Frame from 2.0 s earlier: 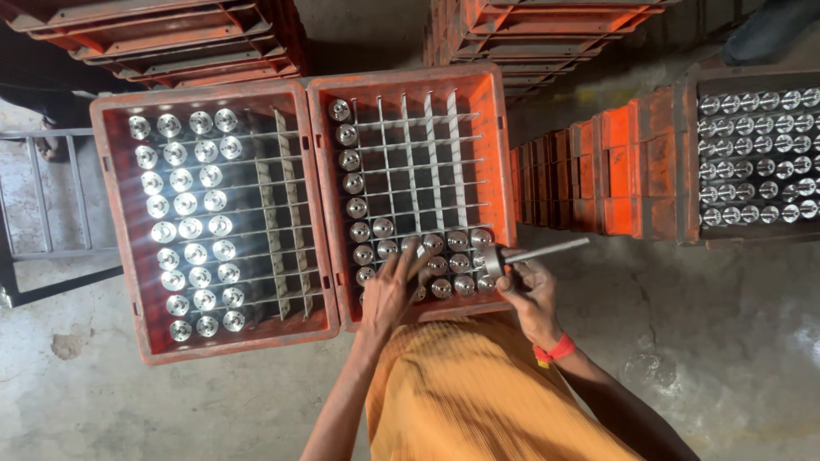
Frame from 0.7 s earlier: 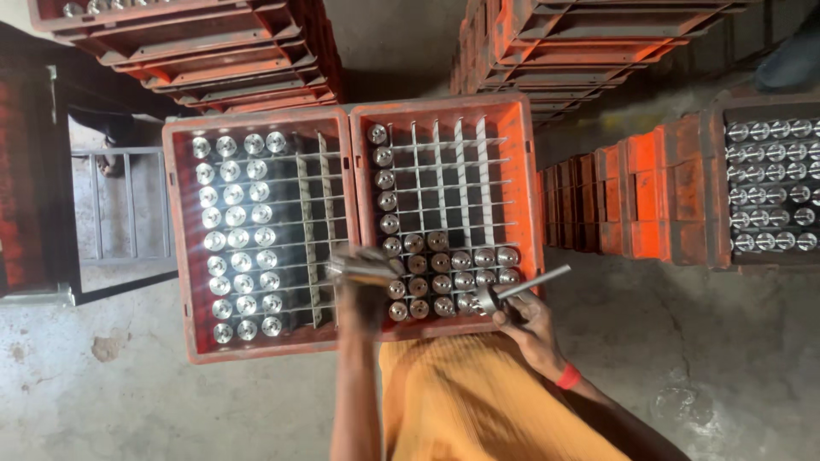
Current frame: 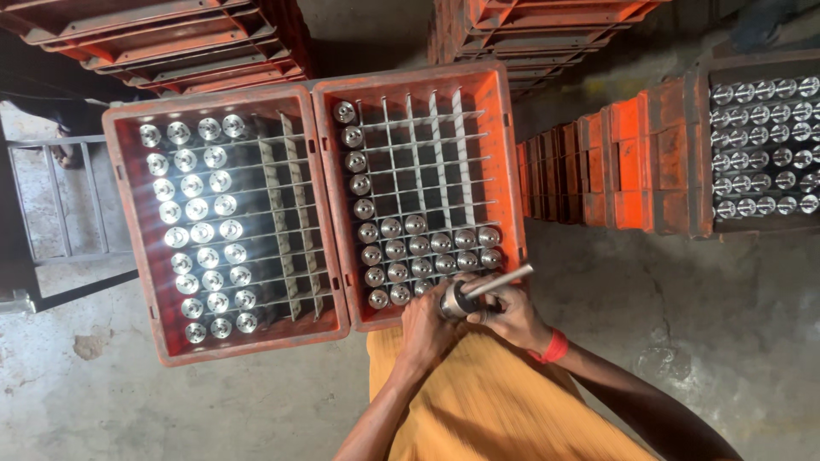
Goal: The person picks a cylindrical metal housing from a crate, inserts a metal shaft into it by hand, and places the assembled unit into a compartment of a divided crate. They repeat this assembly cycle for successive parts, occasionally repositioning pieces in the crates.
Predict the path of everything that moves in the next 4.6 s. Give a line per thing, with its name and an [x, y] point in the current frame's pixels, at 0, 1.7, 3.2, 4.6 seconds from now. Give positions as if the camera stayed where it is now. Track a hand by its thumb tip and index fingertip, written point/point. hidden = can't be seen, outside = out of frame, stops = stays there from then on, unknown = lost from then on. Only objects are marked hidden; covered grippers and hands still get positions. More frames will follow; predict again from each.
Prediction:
metal shaft tool with round pinned head: [477, 291] [500, 269] [530, 262] [488, 291]
cylindrical metal housing: [451, 305] [440, 219] stops
cylindrical metal housing: [233, 125] [339, 243] [463, 215] [463, 215]
cylindrical metal housing: [246, 321] [246, 321] [246, 321] [457, 312]
left hand: [464, 319]/[457, 286] [368, 243]/[358, 240] [344, 291]/[331, 276] [470, 331]/[460, 309]
right hand: [470, 318]/[467, 292] [484, 295]/[484, 272] [520, 288]/[516, 267] [483, 320]/[476, 291]

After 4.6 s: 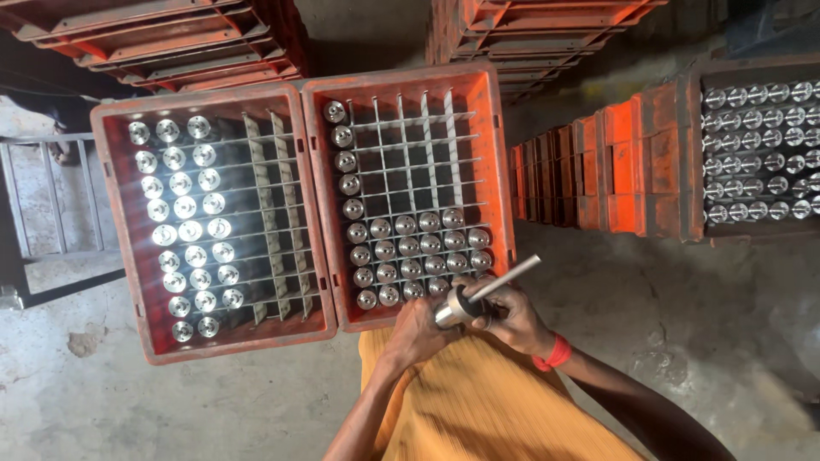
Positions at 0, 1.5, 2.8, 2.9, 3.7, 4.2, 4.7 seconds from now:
metal shaft tool with round pinned head: [479, 293] [504, 267] [509, 240] [509, 245] [501, 258] [485, 245] [502, 269]
cylindrical metal housing: [447, 314] [477, 215] stops
cylindrical metal housing: [232, 298] [224, 327] [375, 209] stops
cylindrical metal housing: hidden hidden [200, 185] [200, 185] [197, 261] [389, 280] [398, 326]
left hand: [461, 332]/[452, 311] [236, 320]/[211, 300] [369, 233]/[378, 198] [349, 225]/[353, 205] [216, 267]/[177, 255] [357, 270]/[398, 263] [423, 332]/[403, 318]
right hand: [473, 322]/[467, 292] [492, 290]/[488, 270] [497, 270]/[498, 245] [494, 273]/[494, 254] [485, 278]/[483, 261] [470, 270]/[467, 248] [505, 280]/[491, 270]

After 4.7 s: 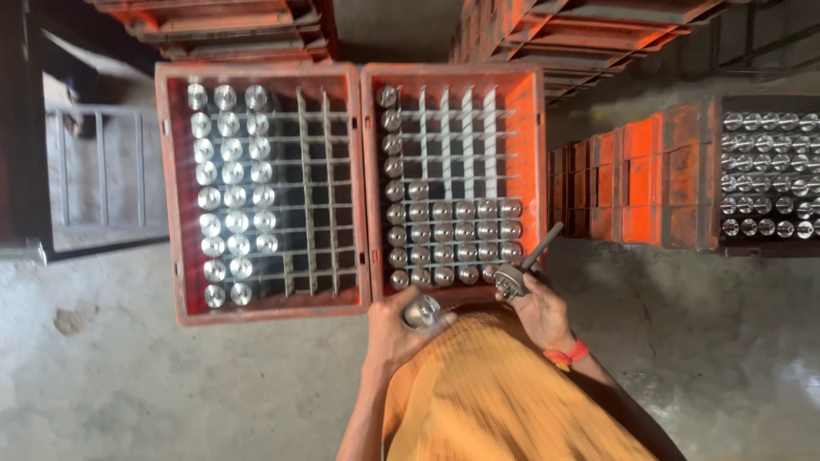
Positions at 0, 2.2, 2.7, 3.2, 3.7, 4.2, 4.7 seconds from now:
metal shaft tool with round pinned head: [523, 266] hidden hidden [530, 188] [469, 243] [475, 255] [477, 242]
cylindrical metal housing: [422, 311] [344, 219] hidden hidden hidden hidden hidden
cylindrical metal housing: [266, 243] [266, 243] [266, 243] [266, 243] [266, 243] [268, 261] [436, 271]
left hand: [447, 318]/[425, 305] [338, 216]/[332, 205] [425, 306]/[412, 305] [329, 358]/[319, 357] [317, 241]/[288, 222] [292, 268]/[270, 248] [447, 280]/[432, 268]

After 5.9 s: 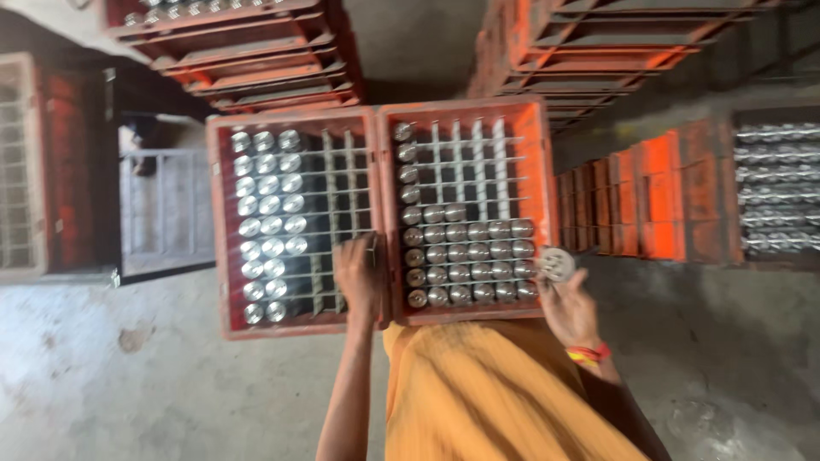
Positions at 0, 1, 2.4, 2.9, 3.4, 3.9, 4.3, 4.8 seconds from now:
metal shaft tool with round pinned head: [556, 266] [483, 277] [546, 275] [514, 283] [493, 282] [506, 298] [585, 268] [560, 290]
cylindrical metal housing: [296, 246] [427, 297] [474, 210] stops
cylindrical metal housing: [295, 224] [295, 224] [295, 224] [286, 241] [451, 306] [477, 315] [477, 236] [496, 209]
left hand: [373, 252]/[370, 234] [436, 300]/[433, 286] [338, 244]/[326, 224] [308, 249]/[283, 236] [461, 318]/[452, 300] [490, 334]/[483, 308] [486, 250]/[473, 226] [413, 242]/[414, 223]
right hand: [577, 276]/[564, 260] [469, 305]/[464, 271] [535, 288]/[532, 277] [500, 302]/[499, 280] [483, 313]/[478, 280] [499, 327]/[493, 296] [557, 286]/[564, 266] [541, 306]/[547, 286]

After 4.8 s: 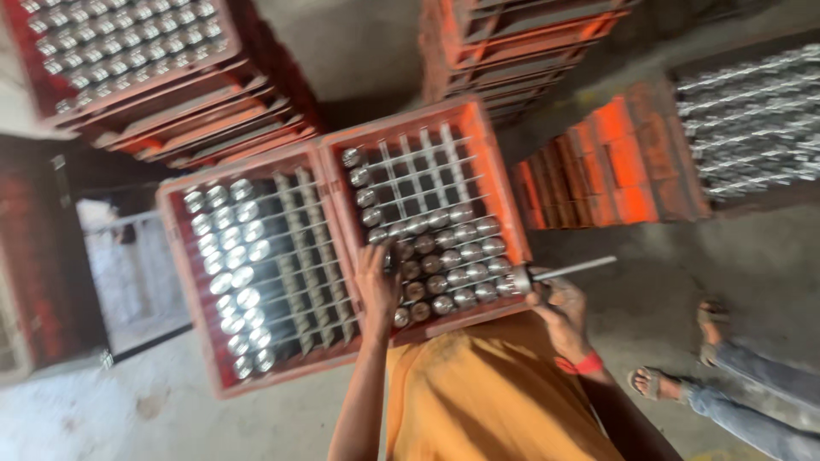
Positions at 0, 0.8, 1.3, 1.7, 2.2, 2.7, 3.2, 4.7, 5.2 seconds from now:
metal shaft tool with round pinned head: [545, 275] [494, 294] [495, 295] [506, 300] [570, 267] [543, 283] [509, 300] [553, 265] [538, 292]
cylindrical metal housing: [259, 250] [285, 293] [458, 323] [478, 321] [471, 212] [482, 206] stops
cylindrical metal housing: [252, 230] [252, 230] [252, 230] [252, 230] [252, 230] [252, 230] [251, 239] [393, 222] [392, 212]
left hand: [392, 258]/[388, 240] [323, 290]/[309, 284] [479, 335]/[468, 322] [492, 336]/[483, 312] [471, 224]/[469, 203] [298, 244]/[280, 230] [277, 236]/[250, 226] [402, 227]/[388, 202] [284, 219]/[260, 208]
right hand: [529, 296]/[532, 274] [479, 319]/[478, 296] [489, 325]/[481, 295] [503, 331]/[492, 299] [552, 288]/[552, 262] [527, 306]/[528, 281] [496, 327]/[496, 299] [532, 291]/[534, 264] [519, 315]/[523, 290]

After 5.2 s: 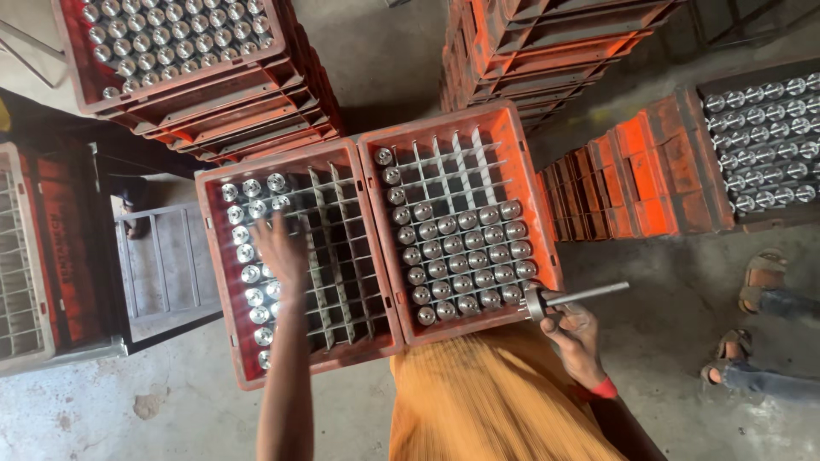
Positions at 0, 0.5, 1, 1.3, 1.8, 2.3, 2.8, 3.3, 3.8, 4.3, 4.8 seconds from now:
metal shaft tool with round pinned head: [557, 300] [542, 316] [496, 293] [502, 303] [576, 259] [557, 287] [546, 308] [521, 300] [508, 296] [575, 255] [614, 262]
cylindrical metal housing: [281, 204] [270, 221] [449, 314] [471, 320] [430, 231] [443, 206] stops
cylindrical metal housing: [275, 183] [275, 183] [275, 183] [275, 183] [275, 183] [275, 183] [276, 181] [377, 261] [480, 312] [455, 215] [469, 196]
left hand: [307, 217]/[284, 204] [291, 230]/[263, 217] [455, 316]/[449, 309] [483, 328]/[470, 310] [431, 246]/[418, 224] [352, 222]/[351, 207] [293, 178]/[263, 171] [394, 257]/[386, 256] [493, 325]/[482, 303] [458, 232]/[449, 200] [403, 270]/[398, 254]
right hand: [539, 321]/[542, 297] [526, 336]/[528, 310] [488, 323]/[482, 296] [495, 331]/[488, 303] [552, 280]/[555, 258] [544, 304]/[544, 283] [530, 327]/[535, 304] [512, 325]/[512, 302] [499, 322]/[494, 297] [558, 273]/[558, 255] [616, 285]/[615, 261]

